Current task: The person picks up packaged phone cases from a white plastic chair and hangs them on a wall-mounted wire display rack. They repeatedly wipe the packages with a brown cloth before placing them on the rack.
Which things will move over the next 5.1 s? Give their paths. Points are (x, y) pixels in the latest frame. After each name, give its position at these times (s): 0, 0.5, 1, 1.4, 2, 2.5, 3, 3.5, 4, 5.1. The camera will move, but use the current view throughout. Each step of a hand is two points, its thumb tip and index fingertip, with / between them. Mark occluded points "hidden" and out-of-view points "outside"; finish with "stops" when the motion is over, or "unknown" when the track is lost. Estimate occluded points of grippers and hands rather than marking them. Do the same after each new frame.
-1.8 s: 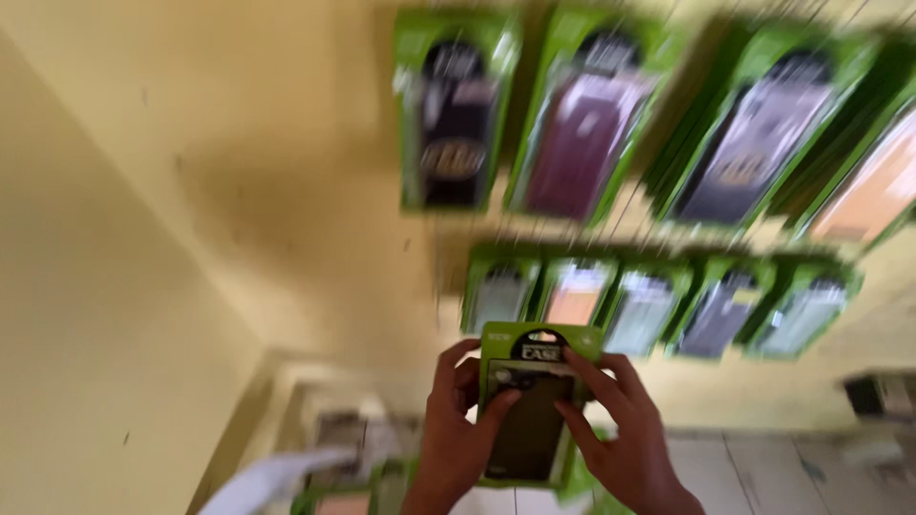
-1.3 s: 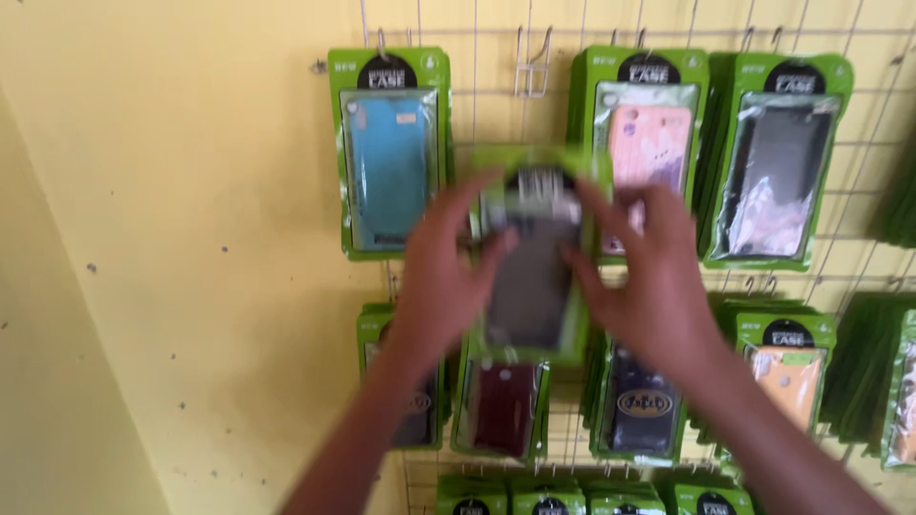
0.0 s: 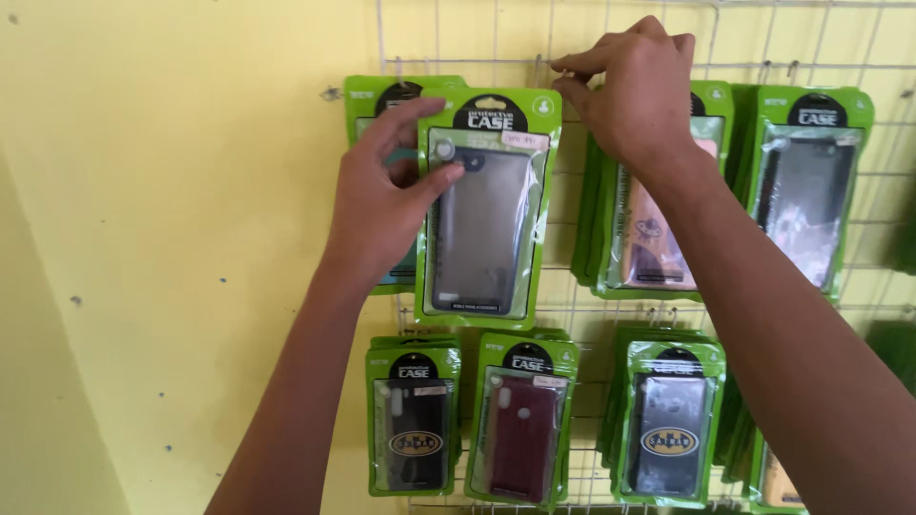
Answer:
dark gray phone case in green package: (484, 209) (496, 235) (791, 424) (898, 418) (898, 401) outside (805, 265) (775, 273) (815, 271) hidden
metal display hook: (544, 74) (729, 143) (910, 210) (899, 201) (913, 206) outside outside outside hidden hidden
left hand: (459, 174)/(438, 100) (474, 201)/(454, 129) (761, 392)/(747, 299) (864, 394)/(838, 303) (867, 377)/(848, 296) (892, 338)/(860, 265) (797, 234)/(803, 181) (754, 260)/(761, 197) (793, 295)/(787, 217) outside
right hand: (565, 82)/(563, 63) (702, 76)/(723, 89) (888, 200)/(903, 195) (834, 188)/(841, 187) (835, 176)/(827, 184) (908, 187)/(907, 190) (858, 204)/(866, 190) (821, 217)/(828, 214) (908, 231)/(905, 212) outside

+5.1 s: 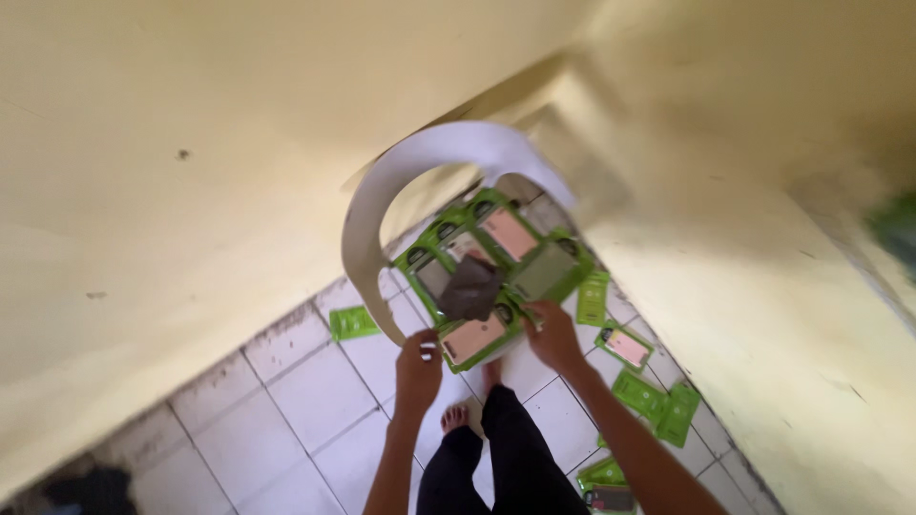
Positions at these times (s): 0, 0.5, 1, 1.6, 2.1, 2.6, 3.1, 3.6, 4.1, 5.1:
brown cloth: (469, 288) (470, 291) (581, 308) (640, 365) (674, 323) (517, 396) (565, 512) outside (352, 484) (449, 274)
olive green phone case in green package: (547, 272) (547, 272) (547, 272) (579, 272) (599, 312) (556, 334) (481, 512) outside (316, 411) (389, 400)
left hand: (439, 349)/(436, 333) (458, 310)/(449, 297) (505, 302)/(499, 291) (568, 316)/(548, 271) (559, 351)/(582, 338) (502, 341)/(564, 337) (487, 449)/(478, 380) (435, 493)/(493, 463) (257, 379)/(316, 344) (357, 387)/(375, 387)
right hand: (524, 320)/(525, 306) (484, 290)/(490, 259) (606, 317)/(605, 307) (659, 394)/(650, 388) (666, 357)/(672, 337) (489, 452)/(508, 400) outside/(564, 473) outside outside/(363, 506) (471, 290)/(480, 280)

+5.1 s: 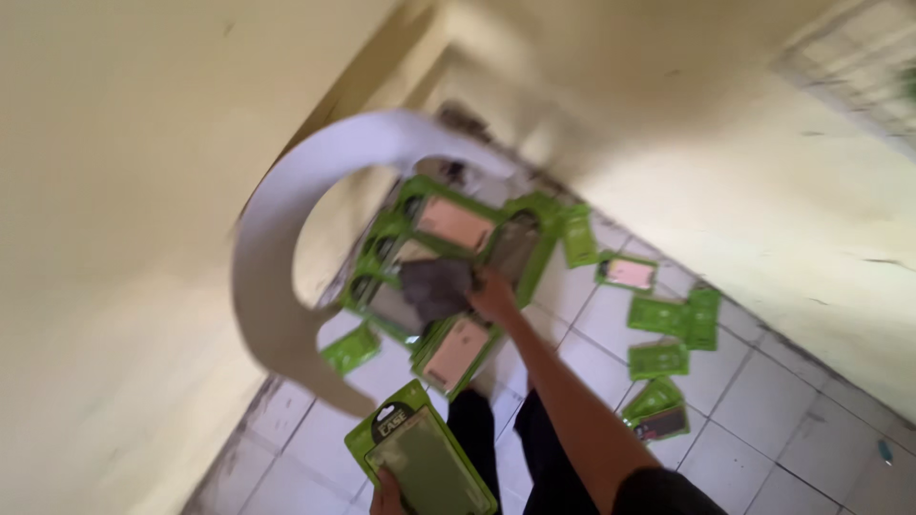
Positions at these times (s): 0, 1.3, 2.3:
olive green phone case in green package: (424, 463) outside hidden
left hand: (385, 457)/(407, 444) outside unknown
right hand: (468, 293)/(474, 276) outside unknown

